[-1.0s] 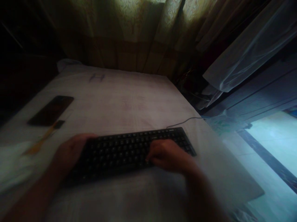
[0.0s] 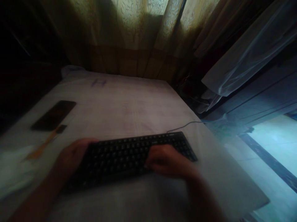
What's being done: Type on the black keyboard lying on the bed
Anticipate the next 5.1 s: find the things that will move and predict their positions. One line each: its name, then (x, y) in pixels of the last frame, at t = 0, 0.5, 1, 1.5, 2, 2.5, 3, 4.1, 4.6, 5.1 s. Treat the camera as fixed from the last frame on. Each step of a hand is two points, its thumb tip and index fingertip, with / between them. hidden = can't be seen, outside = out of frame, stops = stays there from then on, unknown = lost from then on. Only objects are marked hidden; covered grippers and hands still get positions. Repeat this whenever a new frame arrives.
right hand: (152, 164)/(146, 169) (142, 145)/(137, 144) (146, 148)/(140, 149) (149, 152)/(141, 153) (151, 156)/(142, 157) (149, 159)/(141, 160) (149, 163)/(141, 167) (149, 176)/(143, 182) (148, 143)/(143, 144) (137, 143)/(134, 143)

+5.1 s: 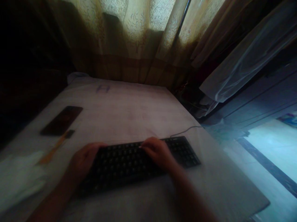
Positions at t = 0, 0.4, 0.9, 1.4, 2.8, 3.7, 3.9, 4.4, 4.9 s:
right hand: (144, 147)/(142, 147) (144, 150)/(140, 151) (146, 155)/(142, 157) (149, 159)/(143, 161) (149, 171)/(147, 177) (149, 166)/(144, 171) (147, 149)/(142, 149) (144, 150)/(138, 149) (143, 155)/(138, 154)

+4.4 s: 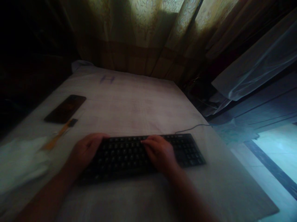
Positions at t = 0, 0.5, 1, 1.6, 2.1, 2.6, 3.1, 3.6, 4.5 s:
right hand: (146, 145)/(141, 143) (145, 149)/(140, 148) (146, 154)/(140, 153) (148, 160)/(141, 161) (147, 161)/(140, 164) (146, 168)/(141, 173) (146, 174)/(144, 182) (144, 144)/(139, 144) (141, 148)/(136, 148)

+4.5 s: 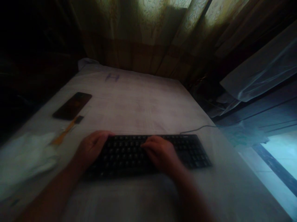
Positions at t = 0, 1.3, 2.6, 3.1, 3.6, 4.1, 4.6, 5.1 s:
left hand: (107, 134)/(112, 136) (108, 134)/(112, 136) (109, 136)/(114, 139) (109, 136)/(114, 139) (109, 136)/(114, 139) (109, 136)/(114, 139) (102, 132)/(106, 135) (102, 132)/(99, 141)
right hand: (145, 147)/(140, 147) (147, 159)/(141, 161) (146, 145)/(140, 143) (144, 152)/(137, 152) (146, 159)/(138, 161) (148, 168)/(141, 172) (150, 174)/(145, 181) (148, 172)/(144, 176)

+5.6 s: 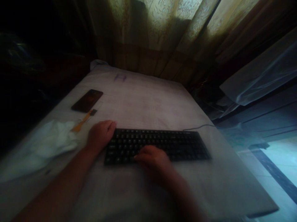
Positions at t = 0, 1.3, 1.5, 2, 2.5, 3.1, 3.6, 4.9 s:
right hand: (139, 159)/(134, 161) (150, 137)/(145, 137) (148, 136)/(143, 136) (148, 137)/(143, 137) (146, 137)/(140, 137) (148, 143)/(141, 144) (150, 140)/(143, 140) (153, 149)/(146, 153)

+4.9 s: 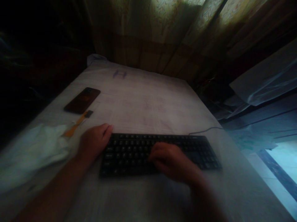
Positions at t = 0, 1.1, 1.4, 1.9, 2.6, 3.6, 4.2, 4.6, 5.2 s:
black wired keyboard: (159, 154) (159, 153) (159, 153) (160, 153) (161, 154) (169, 155) stops
left hand: (111, 127)/(106, 136) (111, 128)/(106, 136) (111, 127)/(106, 136) (111, 127)/(106, 136) (114, 128)/(111, 136) (119, 130)/(120, 132) (119, 130)/(120, 134) stops
right hand: (155, 159)/(147, 163) (152, 164)/(145, 169) (149, 160)/(140, 162) (146, 163)/(138, 165) (160, 135)/(153, 134) (148, 148)/(145, 149) (154, 149)/(150, 150) (153, 149)/(149, 151) (152, 155)/(147, 157)

